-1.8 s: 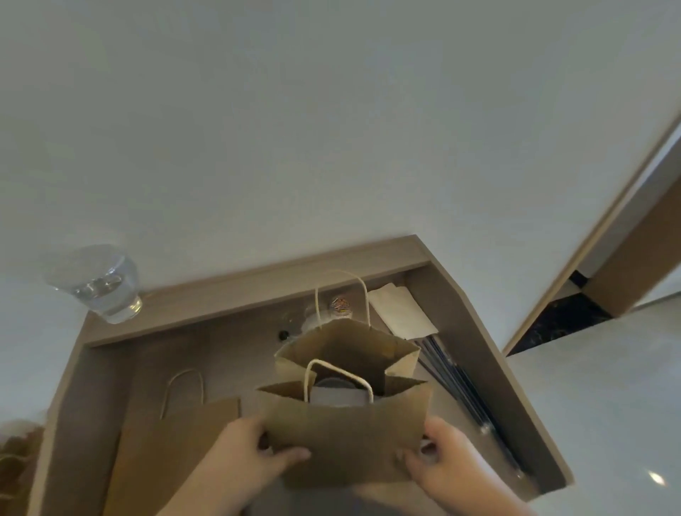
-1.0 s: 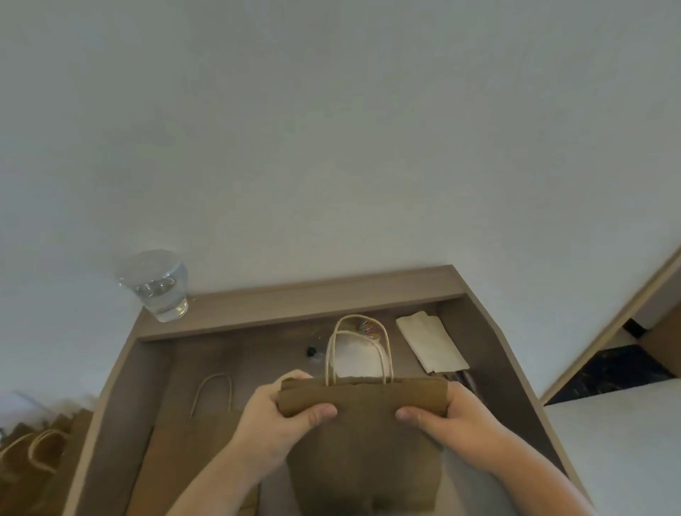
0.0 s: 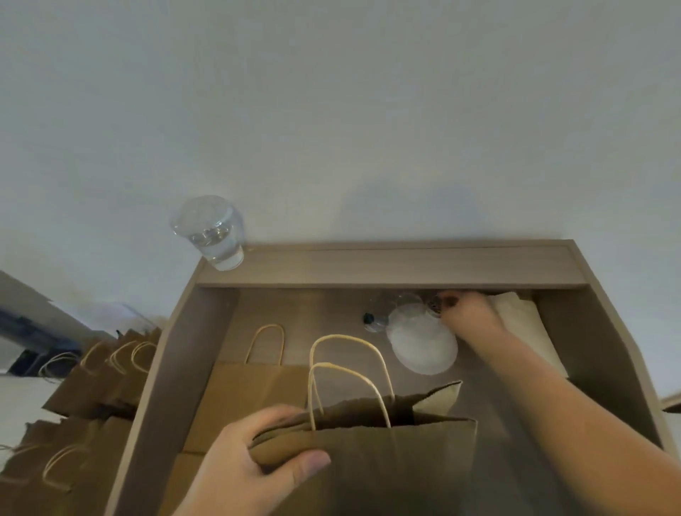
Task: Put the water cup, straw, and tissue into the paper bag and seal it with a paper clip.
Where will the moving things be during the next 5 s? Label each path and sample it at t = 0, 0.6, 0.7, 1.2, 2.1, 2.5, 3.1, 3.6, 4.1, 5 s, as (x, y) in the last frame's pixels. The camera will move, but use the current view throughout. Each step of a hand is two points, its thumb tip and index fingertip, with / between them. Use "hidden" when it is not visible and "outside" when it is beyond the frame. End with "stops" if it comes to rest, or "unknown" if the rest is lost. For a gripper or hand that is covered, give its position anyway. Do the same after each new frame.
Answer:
brown paper bag: (378, 460) (360, 461) (359, 465) outside outside outside outside outside outside outside
pink paper clip: hidden hidden hidden (427, 341) (353, 443) (388, 375) hidden hidden hidden hidden
left hand: (326, 465)/(319, 412) (316, 463)/(310, 413) (315, 469)/(307, 415) (261, 400)/(292, 386) (321, 428)/(346, 443) outside/(333, 373) (352, 460)/(339, 443) (358, 475)/(337, 469) (357, 473)/(349, 468) (352, 475)/(350, 469)
right hand: (442, 305)/(435, 304) (446, 301)/(442, 310) (446, 304)/(440, 308) (432, 336)/(426, 334) (372, 429)/(368, 427) (381, 368)/(386, 373) (351, 452)/(363, 448) (351, 461)/(358, 455) (357, 463)/(361, 448) (357, 459)/(359, 463)

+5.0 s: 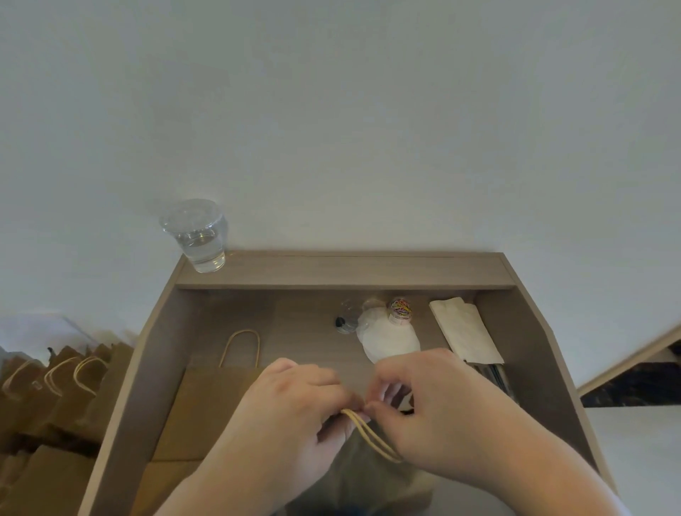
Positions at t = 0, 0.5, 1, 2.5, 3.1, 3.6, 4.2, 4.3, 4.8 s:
brown paper bag: (362, 477) (364, 482) (359, 454) (461, 476) (467, 467) outside hidden hidden hidden
pink paper clip: hidden (359, 412) (328, 396) (442, 403) (459, 398) (490, 465) hidden hidden outside
left hand: (365, 417)/(360, 417) (366, 442)/(357, 423) (338, 418)/(333, 407) (393, 440)/(378, 416) (411, 432)/(412, 412) outside/(386, 504) unknown
right hand: (369, 403)/(370, 408) (371, 407)/(374, 405) (415, 377)/(399, 381) (463, 415)/(460, 417) (479, 417)/(467, 411) outside/(507, 467) unknown

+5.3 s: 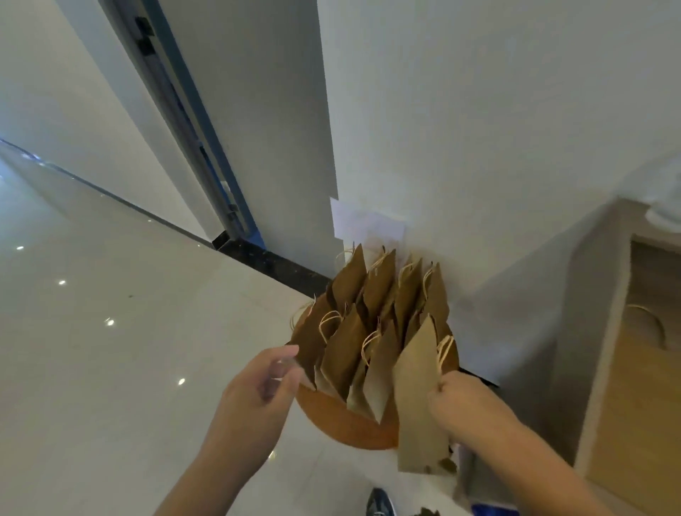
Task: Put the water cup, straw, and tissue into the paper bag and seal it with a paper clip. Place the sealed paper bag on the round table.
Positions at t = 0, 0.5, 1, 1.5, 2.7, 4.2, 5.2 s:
brown paper bag: (422, 402) (399, 365) (405, 358) (450, 379) (501, 368) stops
brown paper bag: (644, 426) (644, 426) (644, 426) (644, 426) (644, 426) outside outside
left hand: (300, 371)/(304, 358) (303, 302)/(309, 290) (354, 292)/(355, 291) (470, 339)/(462, 343) (630, 367)/(611, 306) outside outside
right hand: (436, 390)/(439, 408) (408, 365)/(403, 376) (396, 366)/(402, 370) (429, 389)/(449, 382) outside outside outside

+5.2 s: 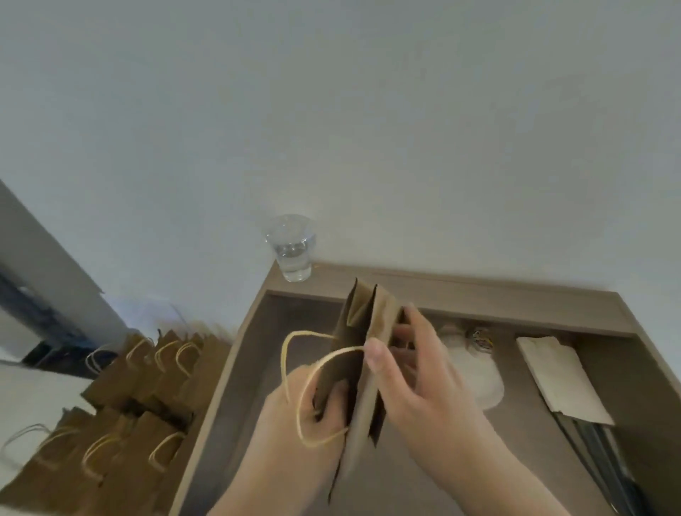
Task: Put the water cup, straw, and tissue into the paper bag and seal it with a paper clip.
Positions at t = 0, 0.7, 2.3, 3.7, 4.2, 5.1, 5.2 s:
brown paper bag: (360, 372) (366, 407) (309, 378) (403, 441) (449, 492) (408, 430) (411, 435)
clear lidded water cup: (293, 247) (293, 247) (293, 247) (421, 361) (435, 434) (423, 466) (421, 464)
left hand: (346, 383)/(356, 378) (292, 387)/(313, 366) (266, 375)/(272, 334) (358, 395)/(369, 348) (396, 410)/(399, 352) (389, 412)/(404, 369) (385, 410)/(404, 369)
right hand: (365, 352)/(399, 300) (462, 405)/(478, 457) (326, 258)/(337, 280) (405, 420)/(392, 339) (448, 471)/(414, 389) (438, 443)/(429, 420) (427, 459)/(406, 410)

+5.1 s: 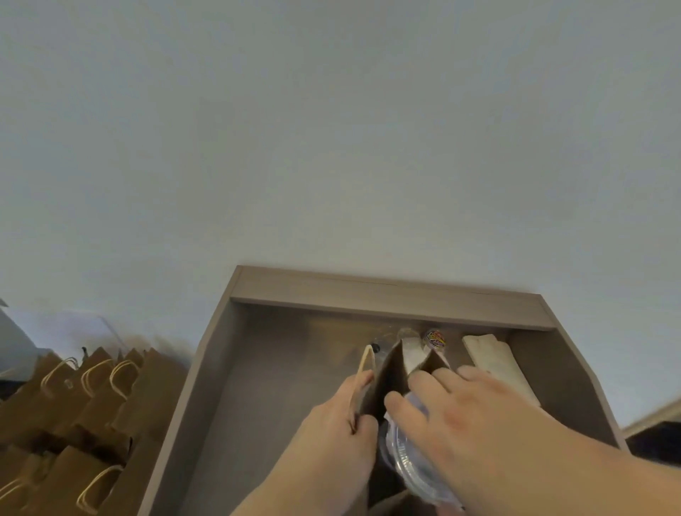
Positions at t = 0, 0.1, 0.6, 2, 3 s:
brown paper bag: (392, 426) (395, 430) (429, 444) (436, 441) (439, 444)
clear lidded water cup: (415, 455) (411, 454) (395, 457) (416, 438) (416, 438)
left hand: (373, 410)/(385, 368) (370, 408)/(385, 368) (376, 414)/(390, 363) (388, 410)/(397, 358) (391, 415)/(395, 360)
right hand: (428, 432)/(413, 413) (415, 449)/(391, 406) (399, 472)/(389, 413) (539, 382)/(535, 388) (546, 488)/(555, 486)

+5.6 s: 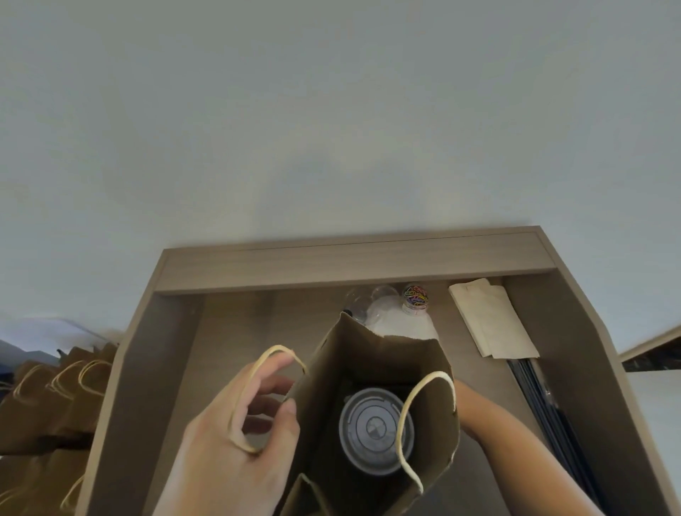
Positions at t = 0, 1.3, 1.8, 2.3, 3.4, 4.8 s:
brown paper bag: (370, 420) (351, 427) (349, 460) (340, 452) (342, 443) (344, 424)
white tissue: (494, 319) (493, 315) (268, 425) outside stops
left hand: (295, 416)/(309, 367) (289, 428)/(304, 356) (299, 413)/(296, 359) (281, 426)/(285, 367) (205, 380)/(222, 376) (302, 493)/(290, 431)
right hand: (420, 394)/(421, 403) (511, 337)/(509, 326) (344, 391)/(357, 426) (354, 366)/(344, 386) (463, 381)/(433, 379) (383, 482)/(380, 401)

